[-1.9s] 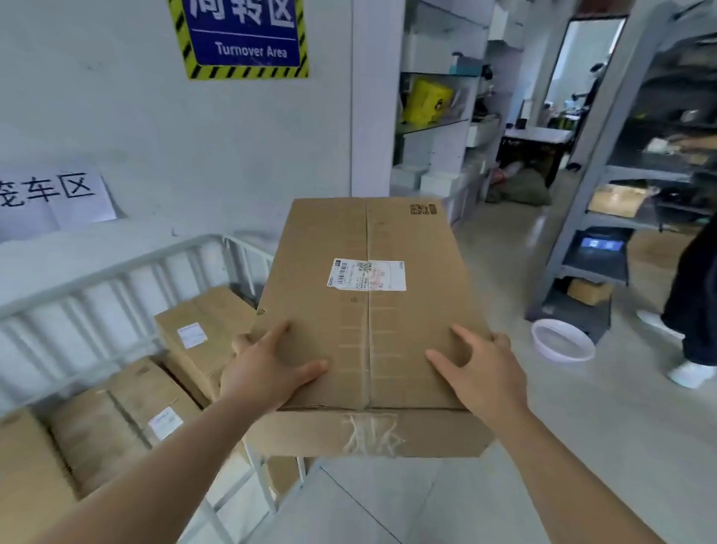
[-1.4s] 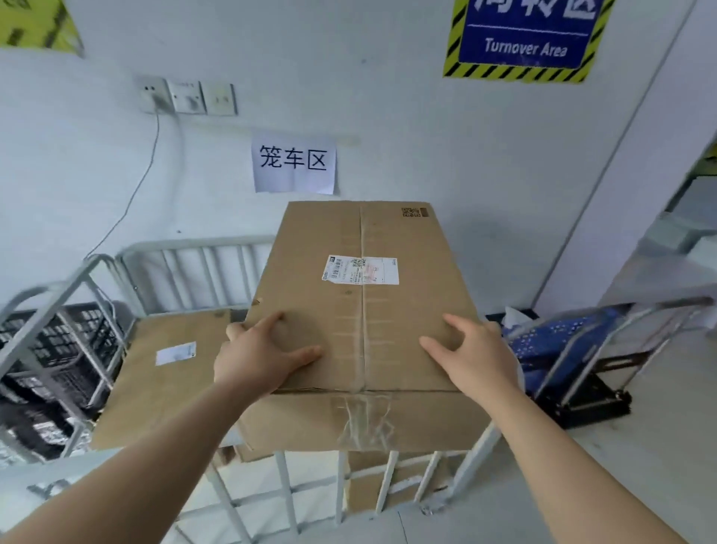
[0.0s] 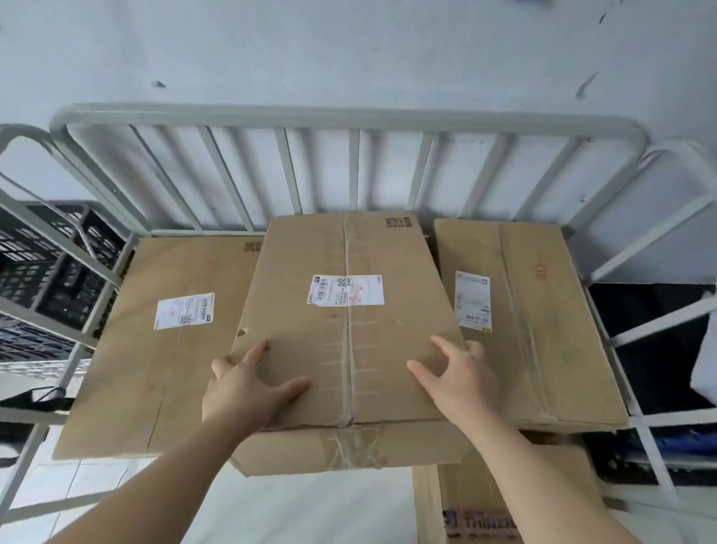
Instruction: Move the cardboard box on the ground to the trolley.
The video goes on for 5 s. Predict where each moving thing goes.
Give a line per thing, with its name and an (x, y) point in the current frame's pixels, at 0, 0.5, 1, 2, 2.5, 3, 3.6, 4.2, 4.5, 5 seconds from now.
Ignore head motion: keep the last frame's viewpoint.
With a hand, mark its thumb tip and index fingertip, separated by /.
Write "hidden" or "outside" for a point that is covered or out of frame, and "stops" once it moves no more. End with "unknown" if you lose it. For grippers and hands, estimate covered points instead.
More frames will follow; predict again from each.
large taped cardboard box with QR code: (347, 307) (348, 323) (346, 317) stops
left hand: (307, 376)/(264, 337) (309, 406)/(276, 355) (304, 392)/(289, 368) unknown
right hand: (409, 359)/(432, 332) (396, 392)/(422, 359) (404, 389)/(420, 370) unknown

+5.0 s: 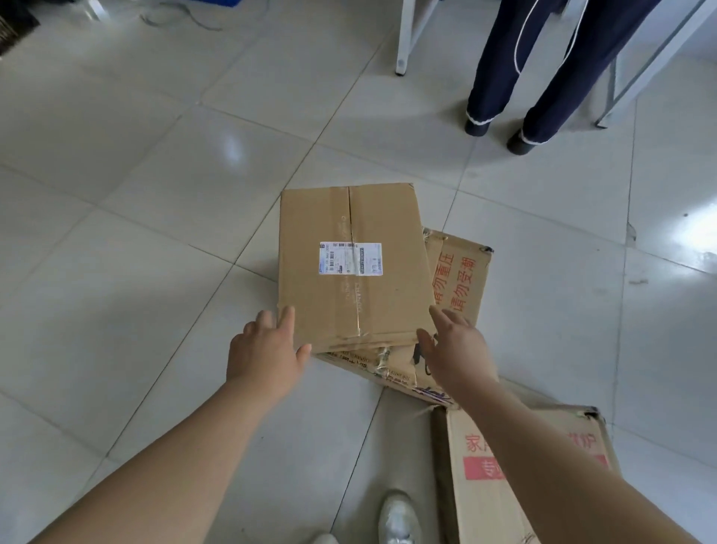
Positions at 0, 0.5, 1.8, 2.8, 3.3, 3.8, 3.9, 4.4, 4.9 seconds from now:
small plain cardboard box with white label: (353, 262) (352, 262) outside hidden hidden hidden hidden hidden hidden
left hand: (309, 335)/(289, 301) (328, 316)/(294, 284) unknown
right hand: (422, 325)/(431, 304) (401, 306)/(416, 281) outside unknown

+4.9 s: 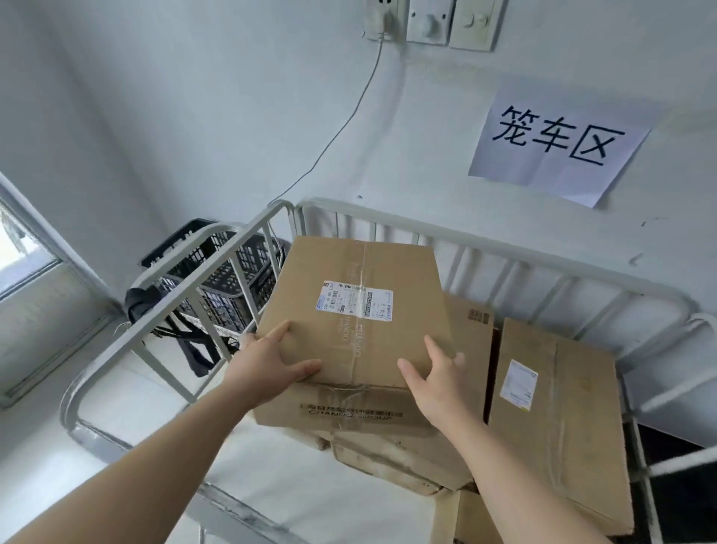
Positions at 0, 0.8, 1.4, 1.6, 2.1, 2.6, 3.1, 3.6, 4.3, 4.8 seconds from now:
small plain cardboard box with white label: (355, 311) (303, 291) (309, 310) stops
left hand: (323, 360)/(289, 316) (269, 311)/(261, 286) (277, 338)/(269, 306) (279, 331)/(271, 307) (306, 288)/(309, 277) (343, 365)/(363, 341) outside unknown
right hand: (402, 356)/(427, 331) (314, 319)/(341, 314) (317, 345)/(343, 332) (321, 343)/(340, 333) (348, 306)/(367, 296) (381, 406)/(426, 394) unknown

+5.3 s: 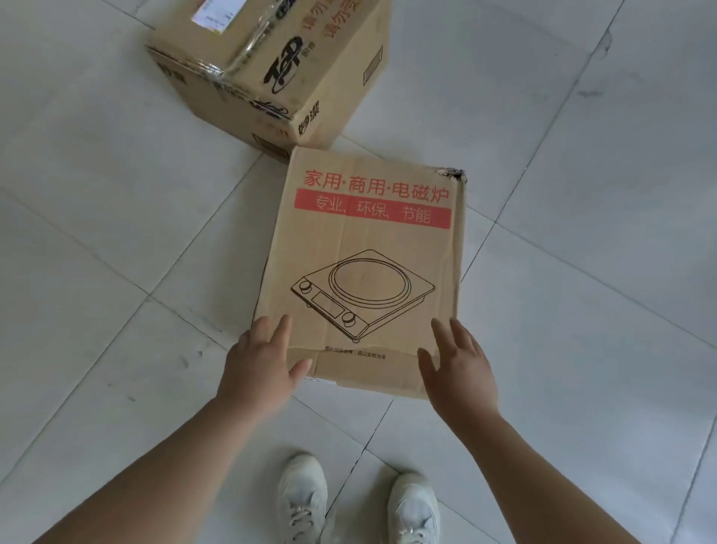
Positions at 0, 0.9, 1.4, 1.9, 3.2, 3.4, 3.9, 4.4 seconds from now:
induction cooker box with red stripe: (363, 280) (351, 259) outside hidden hidden hidden hidden hidden
left hand: (308, 352)/(285, 307) (297, 342)/(255, 283) outside unknown
right hand: (423, 347)/(436, 316) (409, 316)/(441, 280) (252, 88)/outside unknown

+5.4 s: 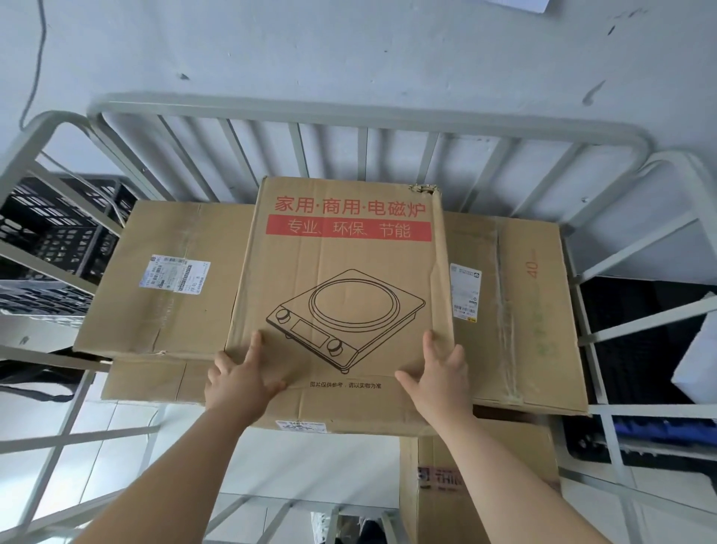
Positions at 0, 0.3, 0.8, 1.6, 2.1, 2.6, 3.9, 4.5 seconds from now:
induction cooker box with red stripe: (347, 307) (342, 314) (291, 417) hidden hidden hidden hidden hidden
left hand: (286, 376)/(254, 328) (296, 360)/(280, 323) (411, 499)/(414, 412) unknown
right hand: (396, 368)/(432, 328) (410, 357)/(435, 320) outside/(625, 507) unknown

